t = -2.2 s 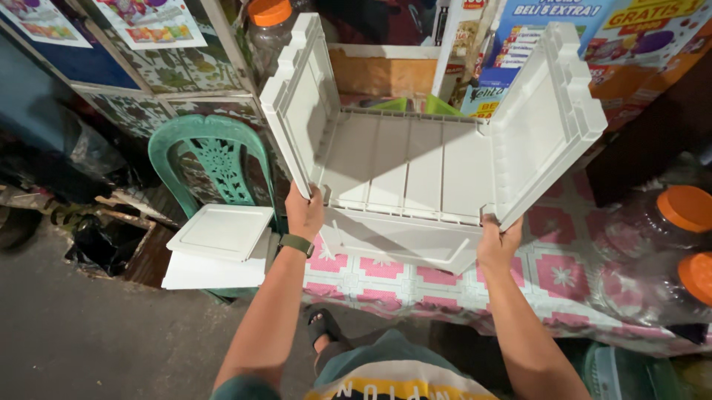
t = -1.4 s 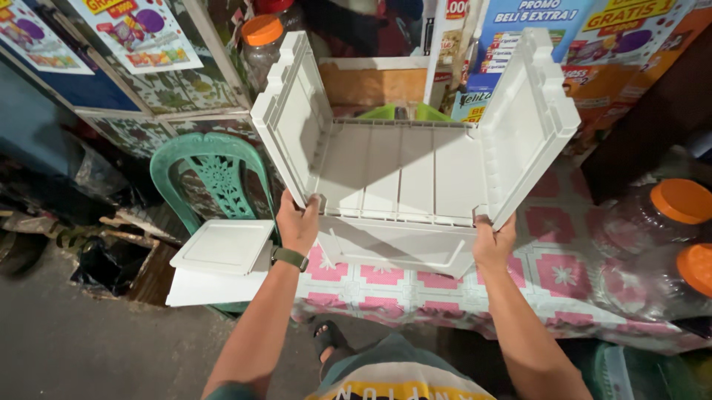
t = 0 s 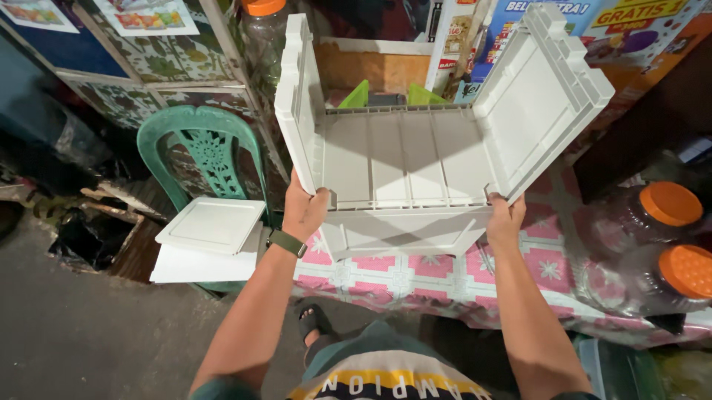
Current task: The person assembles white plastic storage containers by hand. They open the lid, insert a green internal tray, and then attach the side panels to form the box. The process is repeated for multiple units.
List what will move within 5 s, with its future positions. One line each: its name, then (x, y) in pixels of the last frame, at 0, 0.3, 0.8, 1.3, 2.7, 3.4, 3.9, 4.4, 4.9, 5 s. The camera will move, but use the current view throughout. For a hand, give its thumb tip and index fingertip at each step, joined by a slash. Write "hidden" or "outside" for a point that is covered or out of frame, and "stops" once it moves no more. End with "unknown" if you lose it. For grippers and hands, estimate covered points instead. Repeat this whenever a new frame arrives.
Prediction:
left hand: (323, 189)/(314, 161) (327, 168)/(282, 116) (310, 93)/(299, 108) (307, 96)/(292, 109) (312, 145)/(260, 101) (317, 194)/(307, 172) (317, 195)/(306, 175) (329, 223)/(312, 201) (305, 112)/(280, 83) (307, 102)/(294, 92)
right hand: (495, 196)/(500, 182) (495, 196)/(501, 181) (496, 195)/(503, 178) (395, 209)/(410, 178) (495, 175)/(538, 153) (562, 65)/(561, 57) (604, 80)/(583, 81) (587, 86)/(568, 77) unknown

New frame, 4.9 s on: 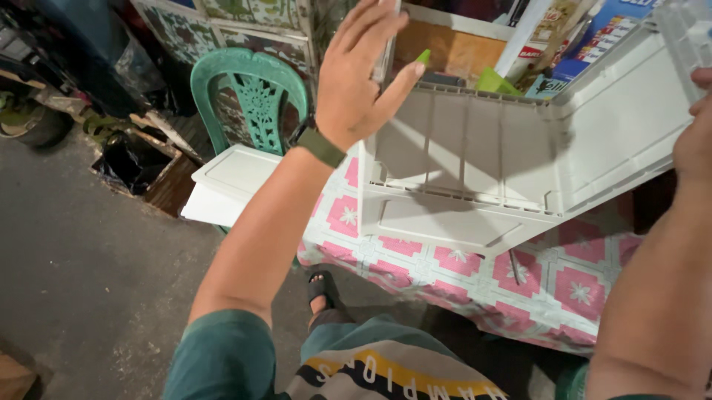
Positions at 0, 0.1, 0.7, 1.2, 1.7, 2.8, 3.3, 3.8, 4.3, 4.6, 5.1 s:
left hand: (407, 69)/(392, 31) (415, 57)/(403, 43) (411, 54)/(409, 53) (416, 54)/(414, 52) (417, 65)/(414, 63) (326, 238)/(324, 237) (252, 262)/(246, 239) (157, 277)/(157, 262) (158, 252)/(158, 241) (168, 234)/(166, 224) (178, 191)/(178, 185)

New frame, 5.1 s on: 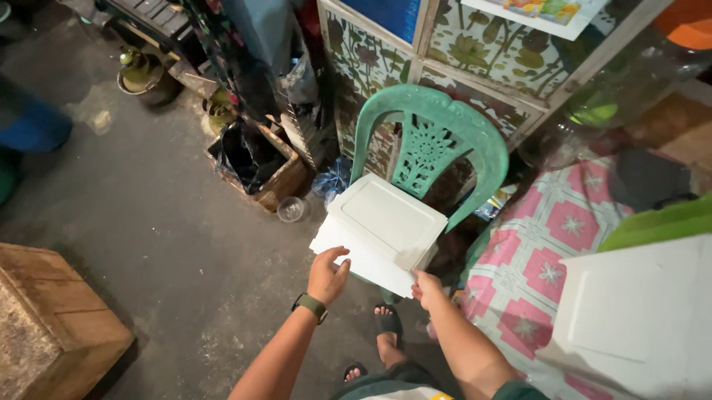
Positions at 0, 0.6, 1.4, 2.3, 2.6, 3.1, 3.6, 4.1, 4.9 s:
white rectangular embossed plastic panel: (387, 220) (393, 223) (384, 217) (354, 276) (360, 288) (377, 284) (468, 338) outside (564, 363)
left hand: (348, 261)/(347, 252) (336, 282)/(335, 270) (306, 275)/(292, 260) (255, 327)/(263, 322) (242, 331)/(262, 342) (249, 336)/(272, 349) (378, 376)/(396, 357) outside (450, 398)/outside
right hand: (409, 258)/(410, 270) (414, 242)/(411, 250) (426, 269)/(427, 267) (450, 319)/(438, 301) (483, 330)/(462, 315) (543, 357)/(509, 331) outside outside outside

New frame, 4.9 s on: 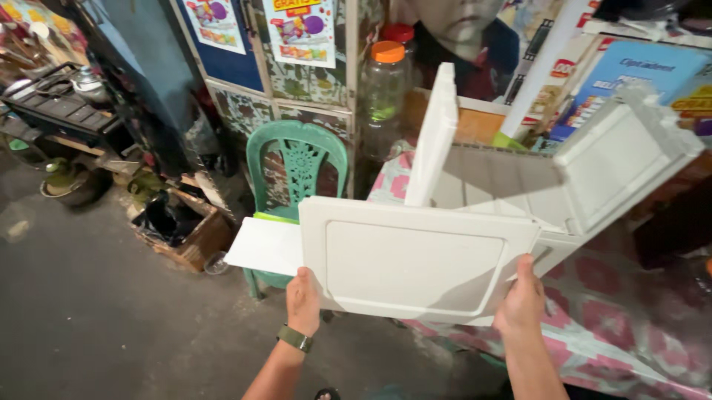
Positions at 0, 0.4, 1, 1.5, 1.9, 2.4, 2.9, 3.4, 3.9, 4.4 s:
white rectangular embossed plastic panel: (415, 262) (340, 239) (324, 253) (384, 246) (460, 277) (570, 280) (572, 249) (604, 246) (635, 243) (640, 238)
left hand: (302, 269)/(314, 288) (235, 251)/(254, 261) (231, 256)/(257, 256) (289, 243)/(303, 250) (365, 266)/(374, 263) (435, 296)/(435, 286) (450, 281)/(449, 274) (479, 258)/(468, 248) (495, 212)/(493, 207) (509, 143)/(499, 140)
right hand: (527, 259)/(512, 251) (447, 237)/(434, 238) (428, 232)/(417, 239) (493, 243)/(480, 247) (576, 276)/(563, 283) (709, 302)/(686, 283) (698, 285)/(669, 263) outside/(683, 264) outside outside

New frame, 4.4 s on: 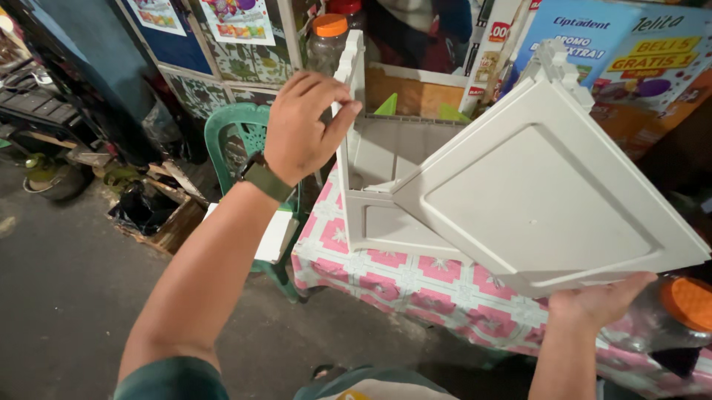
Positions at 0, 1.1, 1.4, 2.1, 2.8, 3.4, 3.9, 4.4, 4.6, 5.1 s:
white rectangular embossed plastic panel: (538, 200) (521, 187) (520, 155) (489, 108) (490, 96) (484, 99) (475, 84) (473, 82) (471, 82) (482, 104)
left hand: (353, 106)/(343, 103) (359, 109)/(354, 103) (366, 100)/(363, 87) (376, 102)/(356, 99) (367, 93)/(361, 79) (370, 93)/(361, 82) (365, 91)/(353, 82) (361, 92)/(350, 84) (361, 91)/(351, 81) (385, 107)/(368, 99)
right hand: (657, 280)/(642, 235) (636, 285)/(649, 239) (648, 239)/(656, 190) (657, 141)/(649, 100) (661, 116)/(652, 88) (649, 113)/(625, 110) (653, 84)/(627, 74) (625, 86)/(628, 64) (613, 94)/(623, 70) (571, 94)/(577, 69)

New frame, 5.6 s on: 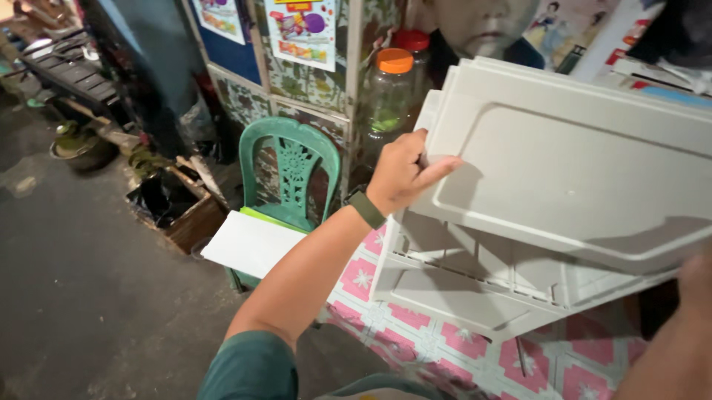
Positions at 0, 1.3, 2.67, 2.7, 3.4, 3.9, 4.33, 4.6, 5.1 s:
white rectangular embossed plastic panel: (578, 176) (581, 182) (566, 192) (566, 192) (572, 200) (568, 207) (569, 214) (567, 215) (554, 221)
left hand: (458, 164)/(428, 158) (451, 113)/(435, 69) (433, 133)/(423, 95) (433, 134)/(424, 95) (435, 140)/(426, 105) (439, 150)/(429, 115) (452, 156)/(439, 121) (463, 179)/(438, 126) (462, 188)/(436, 140)
right hand: outside/(703, 222) outside outside outside outside outside outside outside (688, 239)/outside

